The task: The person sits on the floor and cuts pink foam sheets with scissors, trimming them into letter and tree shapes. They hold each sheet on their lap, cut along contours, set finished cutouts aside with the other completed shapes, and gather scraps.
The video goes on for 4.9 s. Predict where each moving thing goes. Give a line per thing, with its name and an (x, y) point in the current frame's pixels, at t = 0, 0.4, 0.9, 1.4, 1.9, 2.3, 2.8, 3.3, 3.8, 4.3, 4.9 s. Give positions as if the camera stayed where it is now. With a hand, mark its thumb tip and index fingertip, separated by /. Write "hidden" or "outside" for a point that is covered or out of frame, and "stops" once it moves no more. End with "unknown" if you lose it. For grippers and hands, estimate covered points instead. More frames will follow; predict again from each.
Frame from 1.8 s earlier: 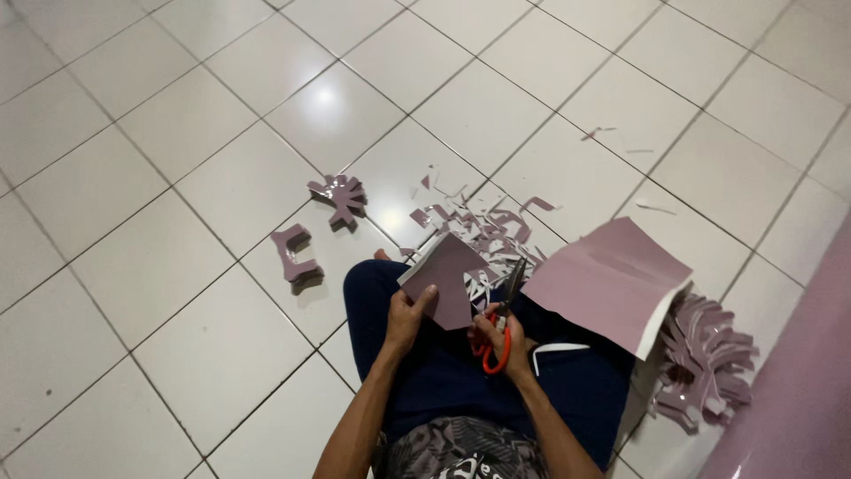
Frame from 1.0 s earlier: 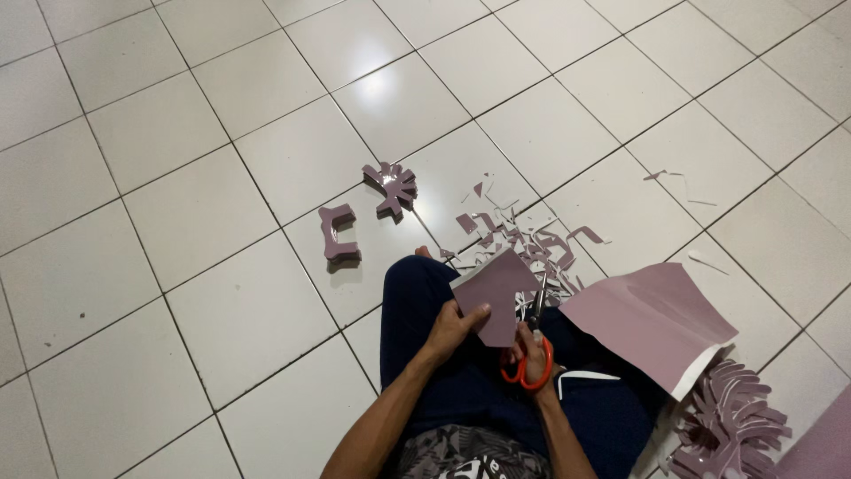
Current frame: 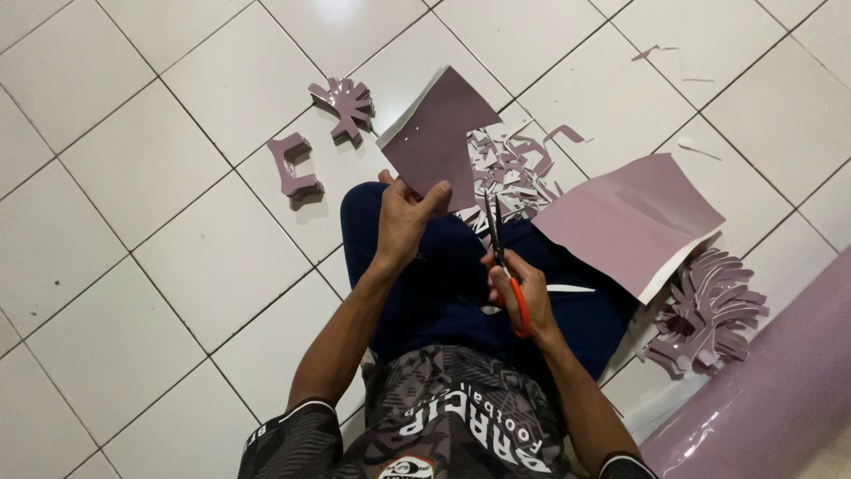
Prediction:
small pink foam sheet: (437, 137) (446, 137) (450, 138) (455, 143) (469, 169) (465, 174) (473, 192) (469, 205) (472, 216) (470, 223) (490, 238)
left hand: (445, 184)/(441, 190) (452, 190)/(448, 190) (456, 191)/(454, 189) (460, 194)/(459, 194) (468, 206)/(466, 202) (460, 197)/(457, 186) (469, 212)/(459, 186) (450, 186)/(440, 152) (457, 195)/(452, 181) (463, 198)/(457, 157) (474, 212)/(462, 181)
right hand: (493, 267)/(486, 268) (485, 265)/(478, 264) (485, 267)/(480, 266) (485, 263)/(487, 275) (486, 259)/(484, 269) (488, 263)/(485, 278) (496, 260)/(489, 272) (502, 267)/(506, 294) (495, 268)/(490, 284) (497, 279)/(493, 282) (515, 270)/(499, 286)

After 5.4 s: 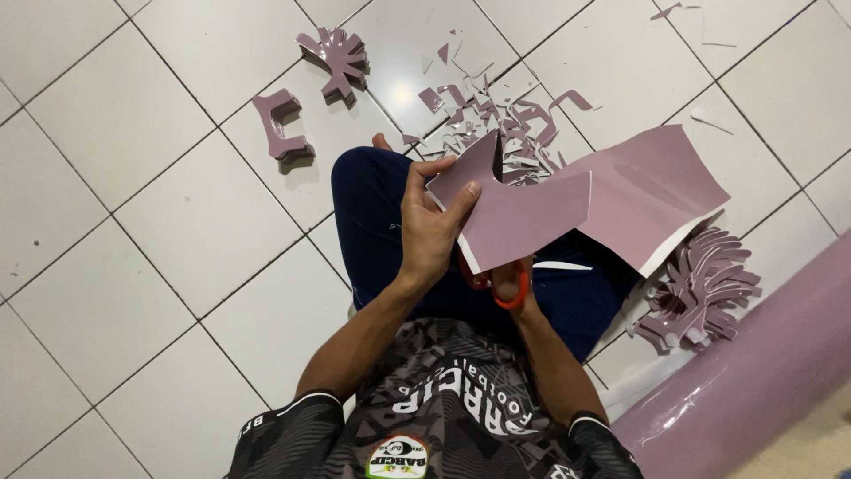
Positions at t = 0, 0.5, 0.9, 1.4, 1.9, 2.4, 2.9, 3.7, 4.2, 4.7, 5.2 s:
orange-handled scissors: (497, 226) (502, 238) (505, 241) (555, 188) (493, 225) (491, 223) (493, 222) (506, 219) (503, 211) (519, 224) (498, 219)
small pink foam sheet: (500, 208) (442, 226) (437, 230) (466, 195) (422, 127) (430, 136) (433, 135) (457, 167) (463, 186) (449, 186) (427, 144)
left hand: (474, 187)/(455, 162) (439, 188)/(437, 160) (441, 195)/(444, 164) (453, 181)/(463, 160) (445, 153)/(450, 146) (451, 163)/(457, 156) (456, 172)/(457, 157) (456, 171)/(453, 160) (456, 190)/(450, 176) (444, 189)/(443, 177) (453, 172)/(455, 171)
right hand: (501, 240)/(482, 251) (500, 252)/(487, 254) (491, 248)/(492, 260) (513, 190)/(524, 184) (490, 231)/(473, 226) (481, 230)/(466, 222) (481, 228)/(477, 244) (500, 234)/(478, 228) (497, 223)/(485, 240) (507, 229)/(492, 225) (486, 221)/(475, 219)

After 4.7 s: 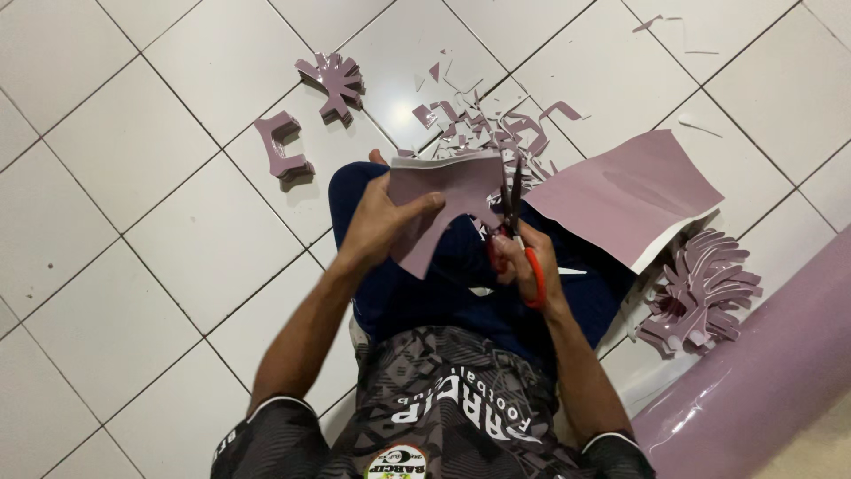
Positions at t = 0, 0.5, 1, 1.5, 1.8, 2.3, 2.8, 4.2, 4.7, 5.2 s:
orange-handled scissors: (513, 230) (493, 226) (490, 227) (500, 226) (471, 243) (474, 228) (480, 231) (495, 218) (496, 205) (516, 214)
small pink foam sheet: (443, 196) (420, 157) (422, 156) (411, 142) (411, 103) (446, 112) (454, 117) (458, 163) (474, 173) (453, 166)
left hand: (438, 199)/(437, 187) (446, 182)/(448, 181) (452, 181)/(452, 194) (423, 175)/(408, 189) (419, 156)/(409, 120) (443, 179)/(426, 123) (447, 179)/(435, 128) (428, 171)/(421, 139) (450, 206)/(435, 203) (418, 184)/(408, 168)
right hand: (502, 236)/(487, 232) (481, 229)/(470, 228) (478, 230)/(470, 244) (490, 229)/(480, 244) (460, 246)/(452, 245) (461, 233)/(452, 226) (464, 235)/(464, 251) (491, 233)/(465, 237) (489, 223)/(485, 239) (507, 217)/(491, 221)

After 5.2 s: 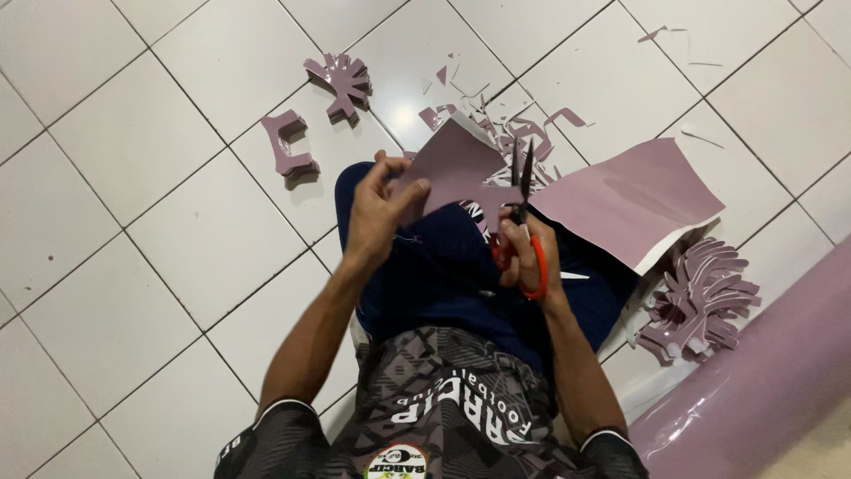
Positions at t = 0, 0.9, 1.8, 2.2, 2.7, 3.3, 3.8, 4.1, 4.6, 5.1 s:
orange-handled scissors: (520, 218) (496, 224) (500, 208) (481, 232) (485, 233) (488, 230) (487, 228) (492, 226) (503, 211) (504, 211)
small pink foam sheet: (459, 169) (446, 188) (456, 126) (464, 124) (466, 124) (478, 163) (470, 170) (465, 174) (484, 184) (488, 186)
left hand: (423, 185)/(414, 169) (426, 187)/(428, 152) (455, 168)/(441, 148) (450, 171)/(439, 134) (456, 175)/(443, 137) (461, 188)/(449, 152) (458, 193)/(447, 178) (434, 166)/(420, 132) (449, 204)/(430, 200) (455, 208)/(437, 206)
right hand: (512, 221)/(495, 224) (496, 229)/(476, 234) (479, 211)/(484, 198) (473, 241)/(463, 227) (473, 237)/(468, 242) (473, 236)/(458, 227) (485, 243)/(483, 260) (493, 242)/(477, 253) (497, 227)/(480, 234) (497, 225)/(483, 238)

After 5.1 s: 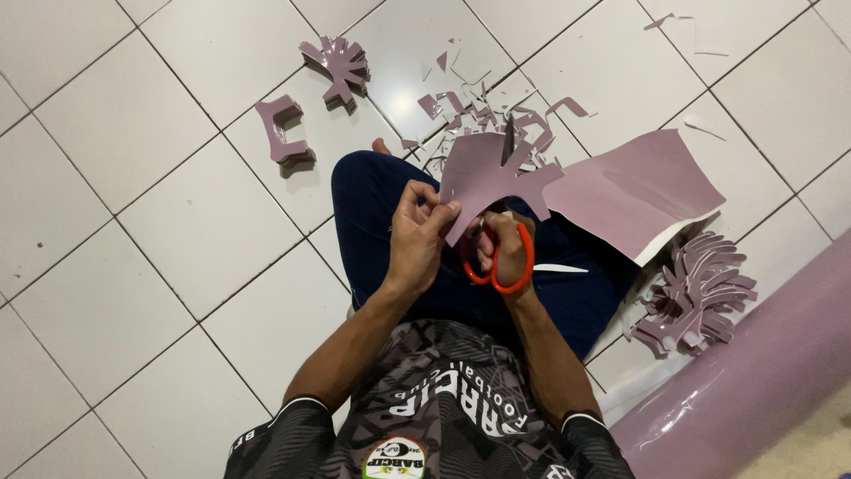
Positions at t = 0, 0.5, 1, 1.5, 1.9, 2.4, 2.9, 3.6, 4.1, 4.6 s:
orange-handled scissors: (504, 202) (552, 184) (494, 214) (487, 220) (490, 220) (488, 222) (496, 225) (503, 206) (505, 208) (506, 229)
small pink foam sheet: (488, 177) (479, 149) (450, 98) (471, 115) (476, 118) (472, 136) (483, 160) (478, 182) (484, 184) (433, 173)
left hand: (454, 199)/(435, 197) (426, 152)/(417, 127) (448, 149)/(430, 118) (464, 171)/(451, 136) (469, 173)/(455, 137) (449, 140)/(455, 102) (460, 168)/(465, 137) (462, 192)/(456, 167) (466, 197)/(463, 180) (452, 172)/(453, 180)
right hand: (497, 217)/(481, 230) (509, 191)/(521, 173) (480, 223)/(482, 209) (476, 227)/(466, 216) (478, 225)/(474, 241) (478, 233)/(468, 238) (487, 234)/(488, 257) (497, 220)/(484, 230) (494, 218)/(485, 235) (494, 238)/(484, 233)

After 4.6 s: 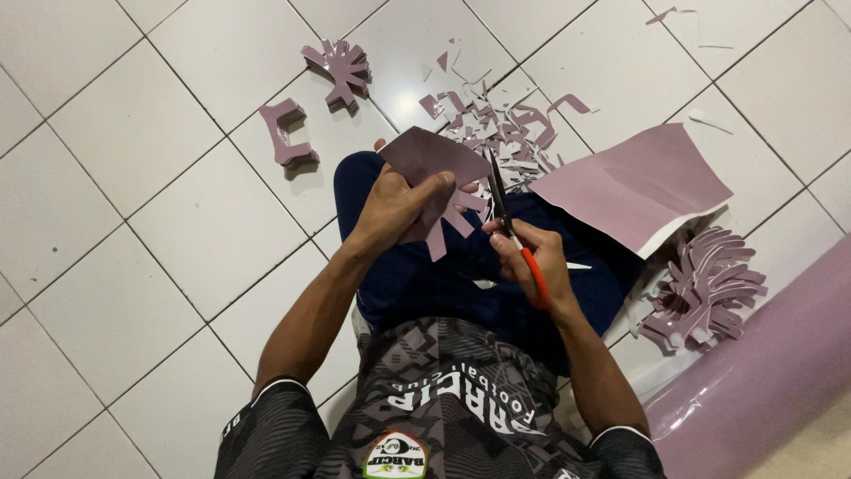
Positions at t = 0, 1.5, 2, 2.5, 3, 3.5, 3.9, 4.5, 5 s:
orange-handled scissors: (508, 228) (484, 221) (483, 218) (485, 220) (486, 222) (491, 224) (488, 223) (494, 208) (496, 209)
small pink foam sheet: (433, 173) (458, 117) (467, 122) (467, 127) (478, 155) (481, 168) (472, 168) (470, 183) (477, 184)
left hand: (452, 172)/(453, 179) (456, 162)/(442, 130) (463, 169)/(448, 135) (467, 173)/(446, 128) (449, 155)/(470, 128) (453, 166)/(469, 143) (456, 165)/(455, 150) (460, 188)/(455, 179) (468, 186)/(463, 175)
right hand: (496, 236)/(485, 232) (472, 228)/(466, 219) (471, 225)/(462, 215) (472, 224)/(470, 238) (472, 234)/(462, 228) (477, 236)/(464, 234) (484, 236)/(464, 243) (494, 220)/(470, 228) (490, 220)/(474, 232)

